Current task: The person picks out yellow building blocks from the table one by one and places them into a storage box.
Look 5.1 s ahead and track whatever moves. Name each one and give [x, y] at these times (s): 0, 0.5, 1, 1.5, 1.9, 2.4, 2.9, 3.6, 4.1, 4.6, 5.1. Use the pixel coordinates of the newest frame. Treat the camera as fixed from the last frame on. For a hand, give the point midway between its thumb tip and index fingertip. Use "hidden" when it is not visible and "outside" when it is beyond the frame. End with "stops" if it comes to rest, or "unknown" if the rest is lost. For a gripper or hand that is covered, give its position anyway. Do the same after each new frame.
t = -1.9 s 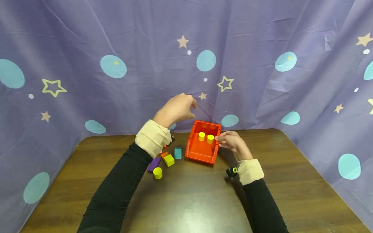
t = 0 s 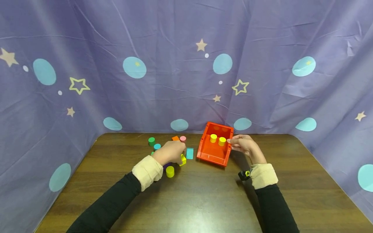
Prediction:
yellow cube block: [183, 160] [183, 160] [183, 160] [183, 160] [184, 165] [183, 165] [183, 166] [186, 165] [184, 158] [181, 153] [200, 137]
left hand: [178, 161] [178, 161] [180, 160] [180, 162] [180, 162] [182, 164] [181, 166] [180, 164] [179, 157] [178, 151] [196, 137]

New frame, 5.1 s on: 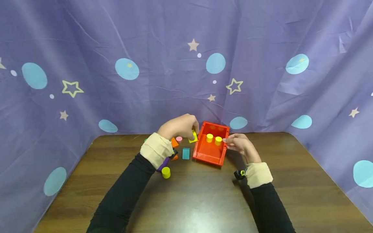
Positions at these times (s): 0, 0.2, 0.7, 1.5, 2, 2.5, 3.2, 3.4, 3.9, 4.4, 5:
yellow cube block: [194, 137] [197, 137] [202, 135] [210, 137] [211, 139] [212, 140] hidden hidden hidden hidden hidden
left hand: [191, 138] [195, 136] [201, 134] [209, 135] [209, 136] [209, 137] stops

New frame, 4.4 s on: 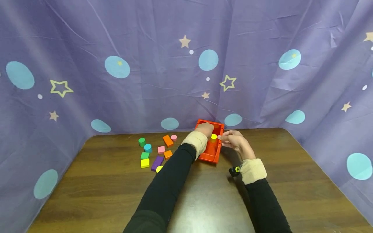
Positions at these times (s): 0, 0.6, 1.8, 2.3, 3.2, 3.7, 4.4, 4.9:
left hand: [205, 135] [207, 135] [207, 138] [206, 137] [207, 133] [204, 130] [185, 118] [179, 117]

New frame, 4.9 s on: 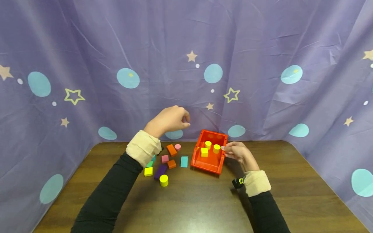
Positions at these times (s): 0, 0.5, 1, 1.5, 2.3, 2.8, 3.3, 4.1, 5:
yellow cylinder block: [164, 181] [164, 181] [164, 181] [164, 181] [164, 181] [164, 181] [165, 181] [169, 181] [173, 181]
left hand: [185, 125] [177, 130] [166, 148] [163, 158] [163, 174] [161, 178] [160, 182] [164, 181] [167, 180]

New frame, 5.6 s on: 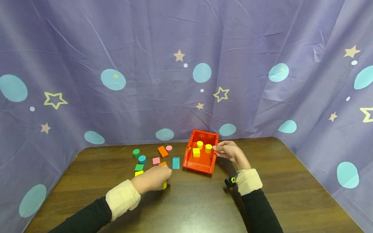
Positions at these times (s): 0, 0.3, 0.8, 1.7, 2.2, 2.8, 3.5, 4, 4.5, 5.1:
yellow cylinder block: [164, 185] [164, 185] [165, 185] [161, 179] [159, 170] [159, 157] [159, 142] [166, 135] [179, 129] [187, 128]
left hand: [158, 185] [157, 184] [158, 184] [155, 180] [155, 174] [157, 160] [159, 144] [166, 137] [179, 132] [187, 130]

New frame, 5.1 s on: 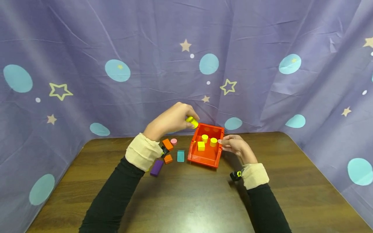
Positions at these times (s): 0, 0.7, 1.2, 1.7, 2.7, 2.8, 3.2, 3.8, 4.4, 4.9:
yellow cylinder block: [193, 122] [204, 128] [210, 129] [210, 132] [213, 134] [213, 134] [213, 137] [212, 140] [211, 144] [210, 148]
left hand: [193, 124] [204, 131] [209, 133] [210, 134] [212, 135] [212, 135] [212, 137] [211, 138] [211, 140] [210, 143]

